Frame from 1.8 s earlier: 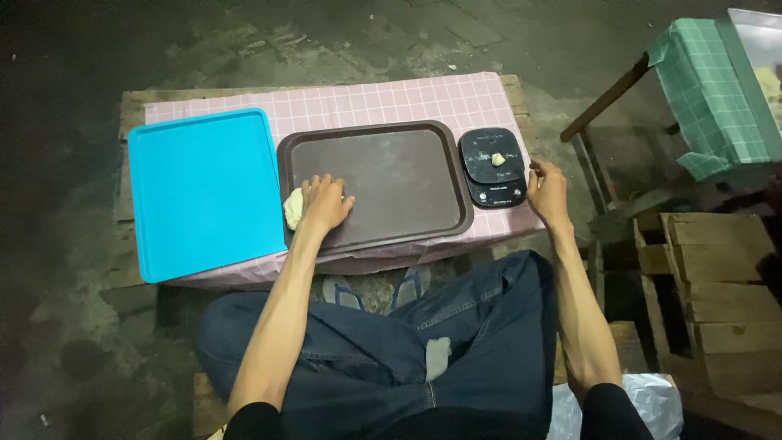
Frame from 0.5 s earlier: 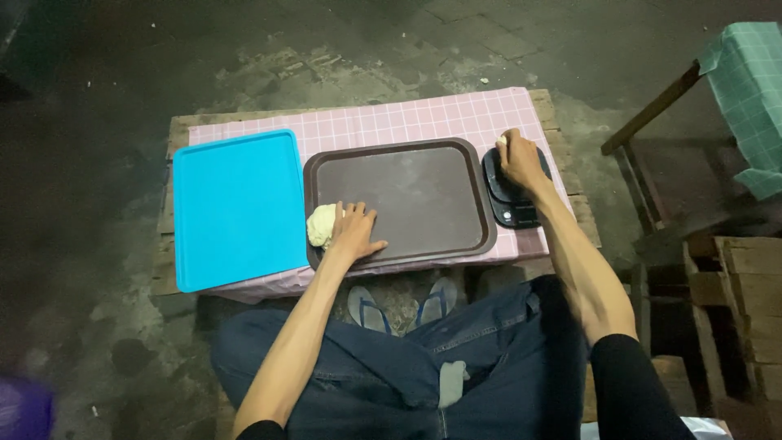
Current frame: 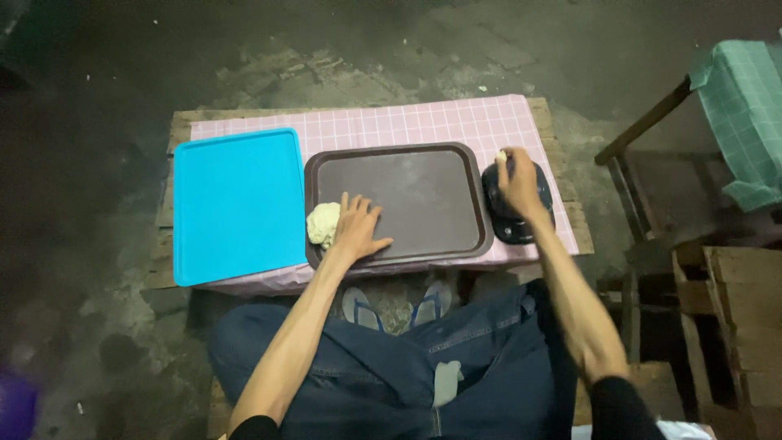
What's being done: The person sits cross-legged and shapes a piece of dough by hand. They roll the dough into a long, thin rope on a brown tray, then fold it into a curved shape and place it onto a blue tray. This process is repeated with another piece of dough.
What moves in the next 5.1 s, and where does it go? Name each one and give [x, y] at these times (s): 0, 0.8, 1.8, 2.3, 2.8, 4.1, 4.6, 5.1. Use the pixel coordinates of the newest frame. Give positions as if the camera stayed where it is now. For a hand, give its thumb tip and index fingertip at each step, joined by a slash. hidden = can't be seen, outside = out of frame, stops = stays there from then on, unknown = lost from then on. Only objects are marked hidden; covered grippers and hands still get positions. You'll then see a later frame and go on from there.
small piece of pale dough: [501, 156] hidden [440, 248] [435, 240] [443, 243] [421, 236] [439, 244] [443, 245]
left hand: [392, 240]/[380, 210] [441, 248]/[446, 221] [437, 250]/[442, 218] [420, 240]/[432, 220] [436, 246]/[439, 224] [408, 224]/[429, 213] [433, 249]/[438, 227] [443, 230]/[453, 206]
right hand: [498, 156]/[502, 150] [472, 220]/[452, 195] [470, 218]/[447, 194] [467, 216]/[449, 195] [473, 212]/[453, 191] [442, 227]/[439, 193] [454, 223]/[454, 198] [472, 223]/[462, 201]

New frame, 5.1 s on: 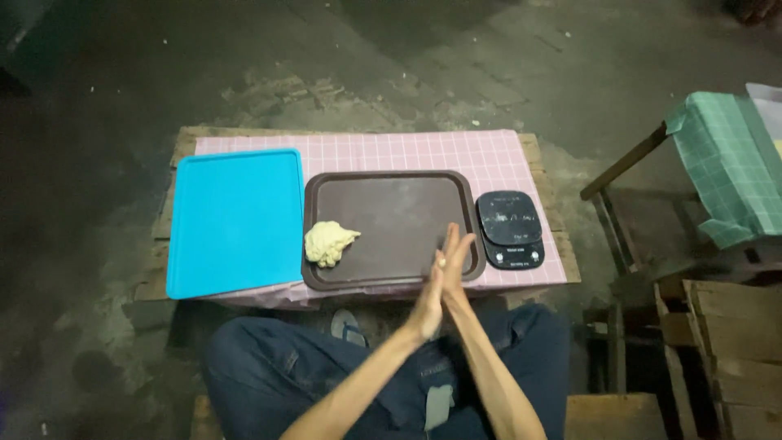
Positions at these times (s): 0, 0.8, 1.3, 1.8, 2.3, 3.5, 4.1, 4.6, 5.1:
small piece of pale dough: [441, 262] hidden hidden hidden [439, 262] [413, 244] [414, 237] [412, 216] [413, 232]
left hand: [445, 245]/[453, 224] [409, 239]/[421, 225] [414, 245]/[423, 230] [434, 258]/[440, 243] [444, 267]/[444, 251] [399, 248]/[401, 242] [417, 260]/[412, 238] [426, 230]/[406, 210] [419, 254]/[407, 231]
right hand: [469, 243]/[459, 222] [435, 263]/[425, 237] [454, 245]/[430, 229] [468, 243]/[455, 219] [473, 237]/[467, 219] [429, 248]/[427, 241] [420, 267]/[417, 239] [409, 235]/[416, 212] [414, 254]/[417, 229]

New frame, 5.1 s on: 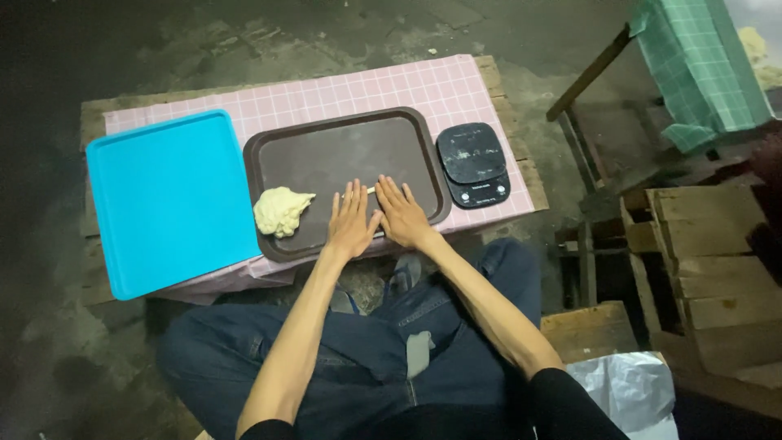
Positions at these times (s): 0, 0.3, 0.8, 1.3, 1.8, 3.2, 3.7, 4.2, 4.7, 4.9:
small piece of pale dough: [371, 189] [370, 200] [359, 200] [357, 173] [361, 201] [372, 217] [371, 213] [369, 208] [366, 170] [364, 175]
left hand: [381, 212]/[365, 189] [372, 224]/[361, 197] [363, 234]/[351, 193] [378, 234]/[328, 182] [356, 237]/[333, 186] [361, 239]/[335, 190] [362, 230]/[335, 192] [358, 221]/[340, 193] [368, 233]/[337, 193] [368, 235]/[336, 193]
right hand: [376, 212]/[376, 185] [379, 220]/[380, 193] [356, 222]/[360, 197] [331, 181]/[343, 149] [346, 228]/[351, 202] [356, 230]/[358, 207] [337, 168]/[341, 139] [382, 210]/[379, 192] [343, 166]/[360, 142] [345, 177]/[362, 153]

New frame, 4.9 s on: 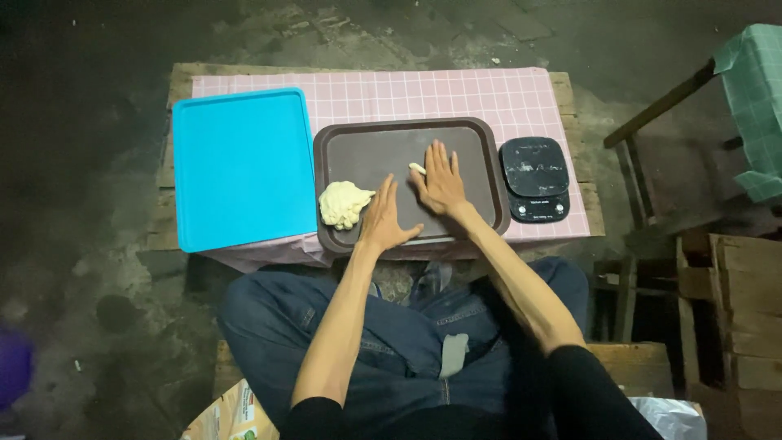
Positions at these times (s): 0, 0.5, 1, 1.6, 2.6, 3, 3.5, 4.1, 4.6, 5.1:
small piece of pale dough: [426, 171] [429, 176] [430, 199] [430, 172] [434, 182] [431, 188] [436, 198] [436, 179] [440, 205] [434, 186]
right hand: [409, 171]/[428, 150] [419, 167]/[435, 150] [414, 226]/[426, 198] [395, 165]/[411, 141] [391, 183]/[403, 160] [395, 189]/[408, 167] [397, 210]/[406, 187] [387, 168]/[404, 142] [423, 205]/[428, 179] [418, 190]/[433, 168]

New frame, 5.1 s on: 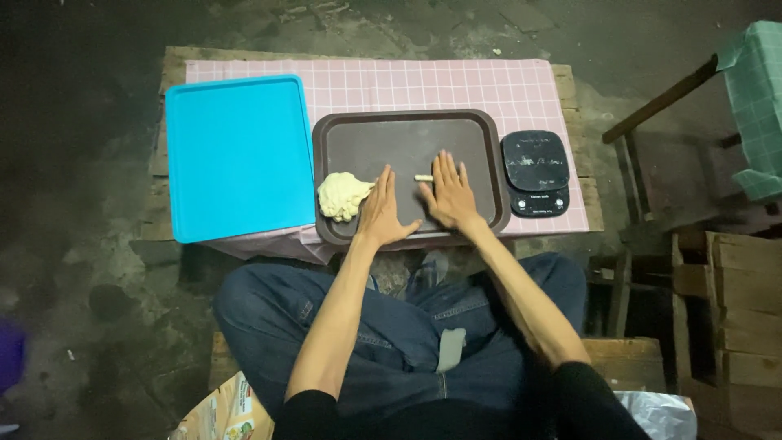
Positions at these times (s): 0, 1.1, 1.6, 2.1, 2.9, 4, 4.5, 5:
small piece of pale dough: [435, 178] [448, 168] [452, 193] [452, 169] [451, 162] [444, 183] [448, 187] [448, 205]
right hand: [419, 183]/[434, 160] [434, 160]/[453, 136] [445, 195]/[459, 168] [407, 160]/[428, 137] [403, 142]/[424, 114] [412, 219]/[421, 197] [410, 172]/[429, 144] [411, 222]/[424, 193]

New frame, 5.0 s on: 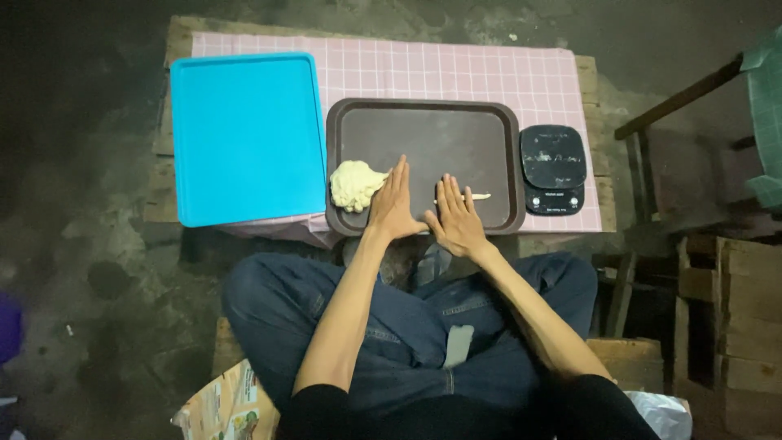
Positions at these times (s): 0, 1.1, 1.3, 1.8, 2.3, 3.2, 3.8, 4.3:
small piece of pale dough: [463, 198] [463, 165] [468, 184] [465, 170] [467, 202] [469, 197] [468, 206] [473, 165]
right hand: [423, 214]/[438, 185] [413, 132]/[432, 102] [416, 176]/[428, 147] [415, 136]/[435, 109] [422, 207]/[430, 178] [419, 187]/[429, 160] [422, 212]/[426, 183] [425, 125]/[436, 96]

